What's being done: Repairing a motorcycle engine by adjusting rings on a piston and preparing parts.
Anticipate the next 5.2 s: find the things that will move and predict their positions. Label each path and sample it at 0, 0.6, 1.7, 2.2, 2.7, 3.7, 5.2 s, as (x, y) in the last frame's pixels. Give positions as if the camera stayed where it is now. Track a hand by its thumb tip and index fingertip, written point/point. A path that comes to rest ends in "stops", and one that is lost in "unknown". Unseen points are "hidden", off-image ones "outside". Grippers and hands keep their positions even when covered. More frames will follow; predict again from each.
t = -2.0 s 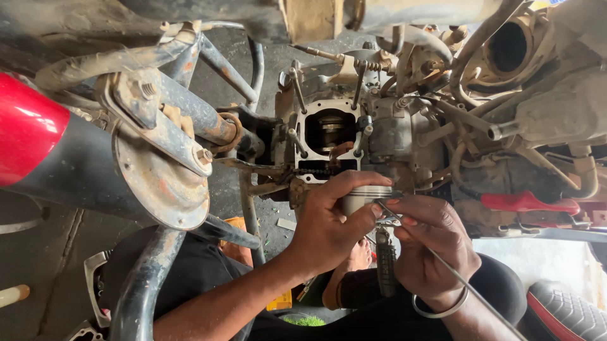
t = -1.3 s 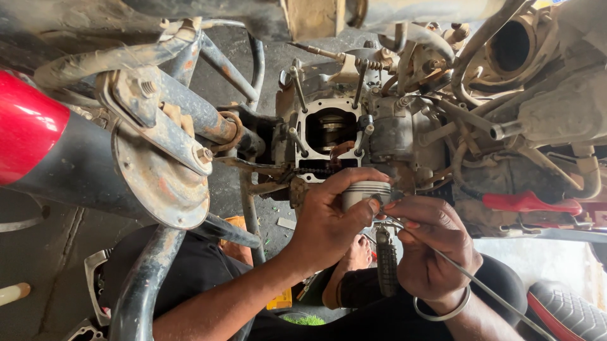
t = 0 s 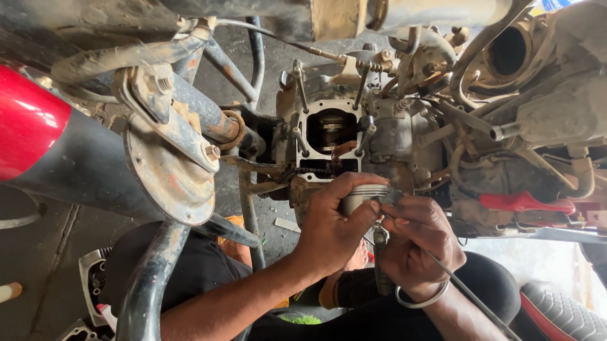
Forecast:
silver engine piston with rings: (365, 199) (365, 197) (374, 200) (384, 205) (384, 204) (384, 204) (370, 199)
thin metal rod tool with bent end: (448, 273) (430, 278) (430, 273) (433, 276) (424, 276) (427, 277) (494, 236)
left hand: (374, 205)/(383, 185) (372, 203)/(382, 184) (383, 210)/(393, 184) (397, 231)/(405, 192) (397, 235)/(409, 185) (395, 232)/(409, 186) (375, 209)/(387, 188)
right hand: (389, 211)/(405, 215) (378, 209)/(399, 217) (393, 209)/(400, 201) (405, 212)/(409, 208) (403, 215)/(405, 208) (406, 215)/(412, 211) (468, 231)/(436, 206)

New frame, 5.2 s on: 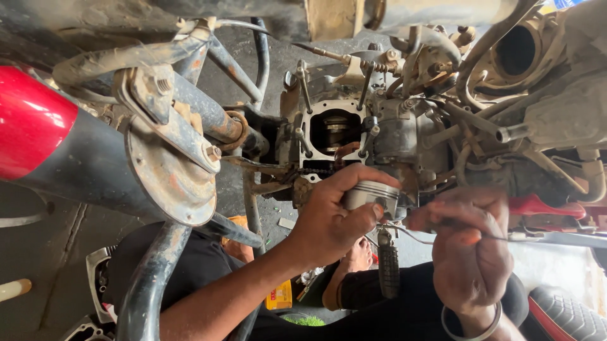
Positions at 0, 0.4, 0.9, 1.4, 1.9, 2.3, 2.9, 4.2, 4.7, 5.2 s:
silver engine piston with rings: (373, 199) (374, 199) (373, 199) (376, 207) (379, 210) (383, 209) (380, 205) (380, 216) (383, 222) (386, 222)
thin metal rod tool with bent end: (498, 238) (480, 284) (494, 273) (497, 256) (476, 286) (476, 286) (481, 285) (488, 277) (486, 249) (470, 229)
left hand: (377, 209)/(390, 188) (377, 212)/(391, 189) (378, 213)/(389, 188) (381, 225)/(396, 197) (385, 224)/(398, 199) (387, 222)/(404, 201) (385, 217)/(400, 194) (387, 233)/(401, 205) (392, 240)/(404, 211) (395, 240)/(406, 210)
right hand: (471, 233)/(438, 207) (451, 255)/(433, 227) (441, 237)/(415, 221) (433, 224)/(425, 216) (408, 228)/(408, 220) (425, 237)/(423, 224) (428, 234)/(426, 227) (420, 227)/(420, 227) (414, 220)/(418, 226) (408, 218)/(413, 227)

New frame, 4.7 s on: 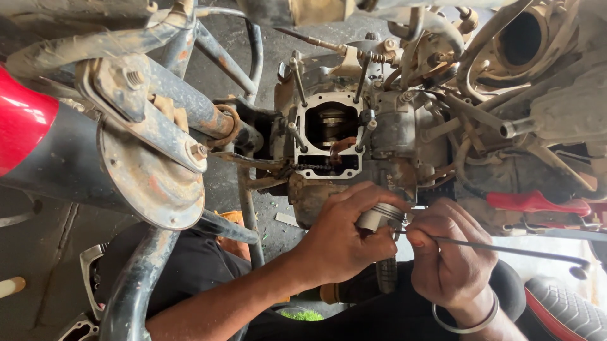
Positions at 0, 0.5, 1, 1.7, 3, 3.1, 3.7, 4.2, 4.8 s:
silver engine piston with rings: (381, 219) (384, 219) (382, 221) (379, 212) (383, 215) (383, 215) (387, 216) (383, 213) (382, 203)
thin metal rod tool with bent end: (488, 247) (472, 227) (422, 197) (501, 254) (501, 267) (501, 260) (501, 246) (496, 282) (437, 258)
left hand: (391, 238)/(403, 207) (393, 238)/(405, 206) (395, 241)/(403, 203) (384, 225)/(400, 200) (389, 227)/(404, 202) (389, 227)/(402, 201) (394, 230)/(406, 202) (389, 225)/(403, 201) (394, 218)/(404, 181)
right hand: (413, 217)/(417, 223) (407, 215)/(412, 225) (395, 210)/(408, 220) (435, 232)/(427, 221) (414, 227)/(413, 219) (411, 221)/(411, 220) (420, 218)/(415, 217) (435, 238)/(423, 228) (407, 216)/(406, 203)

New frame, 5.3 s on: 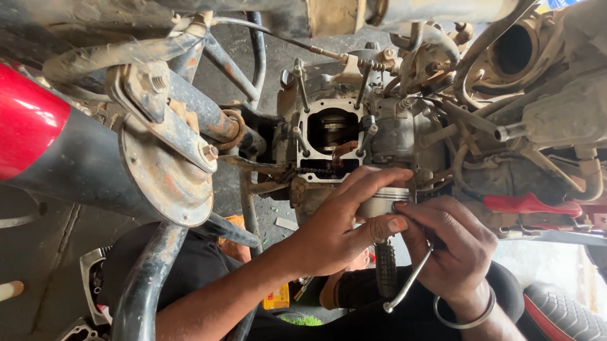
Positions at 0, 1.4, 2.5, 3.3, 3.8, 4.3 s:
silver engine piston with rings: (384, 204) (383, 206) (370, 199) (369, 199) (371, 202) (377, 210)
thin metal rod tool with bent end: (423, 260) (429, 248) (510, 249) (489, 260) (480, 266) (484, 241)
left hand: (401, 226)/(411, 174) (396, 222)/(407, 187) (372, 208)/(386, 183) (370, 210)/(384, 183) (374, 212)/(387, 190) (383, 228)/(396, 201)
right hand: (400, 213)/(408, 202) (395, 217)/(411, 213) (485, 221)/(432, 218) (418, 222)/(419, 215) (409, 221)/(410, 217) (410, 215)/(414, 215)

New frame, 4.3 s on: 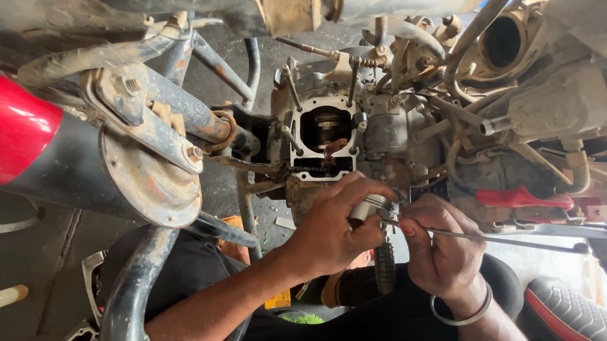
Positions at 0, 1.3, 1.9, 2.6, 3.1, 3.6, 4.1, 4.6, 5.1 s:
silver engine piston with rings: (371, 208) (368, 202) (371, 203) (375, 200) (373, 205) (369, 196) (364, 192) (367, 192) (373, 201)
thin metal rod tool with bent end: (479, 238) (445, 240) (396, 239) (400, 224) (412, 214) (479, 222) (490, 254) (479, 263) (488, 260)
left hand: (377, 227)/(390, 199) (376, 214)/(388, 182) (389, 225)/(397, 176) (388, 232)/(403, 173) (387, 223)/(397, 184) (372, 199)/(385, 178) (368, 196)/(381, 174) (370, 196)/(382, 176) (378, 203)/(390, 188)
right hand: (404, 213)/(408, 213) (404, 214)/(409, 202) (392, 213)/(397, 206) (396, 216)/(400, 209) (389, 220)/(400, 213) (473, 221)/(434, 219) (445, 230)/(427, 212) (430, 234)/(418, 216) (406, 221)/(408, 211)

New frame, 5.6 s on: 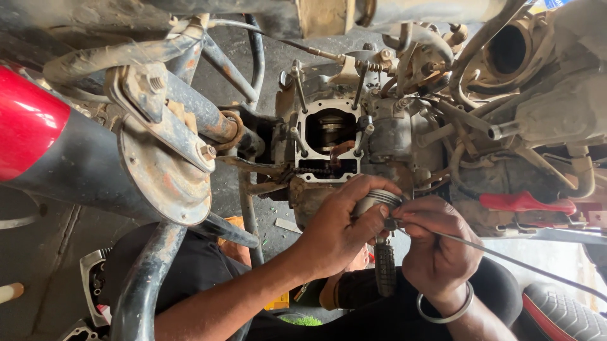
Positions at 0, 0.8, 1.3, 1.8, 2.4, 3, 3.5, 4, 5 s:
silver engine piston with rings: (377, 207) (373, 204) (373, 198) (375, 201) (376, 201) (364, 202) (364, 201) (370, 212) (369, 203)
thin metal rod tool with bent end: (493, 252) (473, 269) (478, 221) (441, 217) (437, 213) (412, 228) (497, 241) (473, 278) (479, 291)
left hand: (386, 208)/(396, 194) (378, 209)/(392, 194) (378, 202)/(389, 185) (387, 211)/(386, 189) (383, 216)/(388, 188) (369, 215)/(373, 193) (370, 215)/(375, 192) (382, 228)/(384, 198) (378, 217)/(380, 194)
right hand: (414, 218)/(415, 211) (409, 207)/(404, 210) (455, 216)/(447, 197) (395, 214)/(406, 188) (394, 212)/(402, 189) (381, 219)/(390, 192) (483, 243)/(431, 214) (415, 246)/(419, 229) (433, 258)/(436, 237)

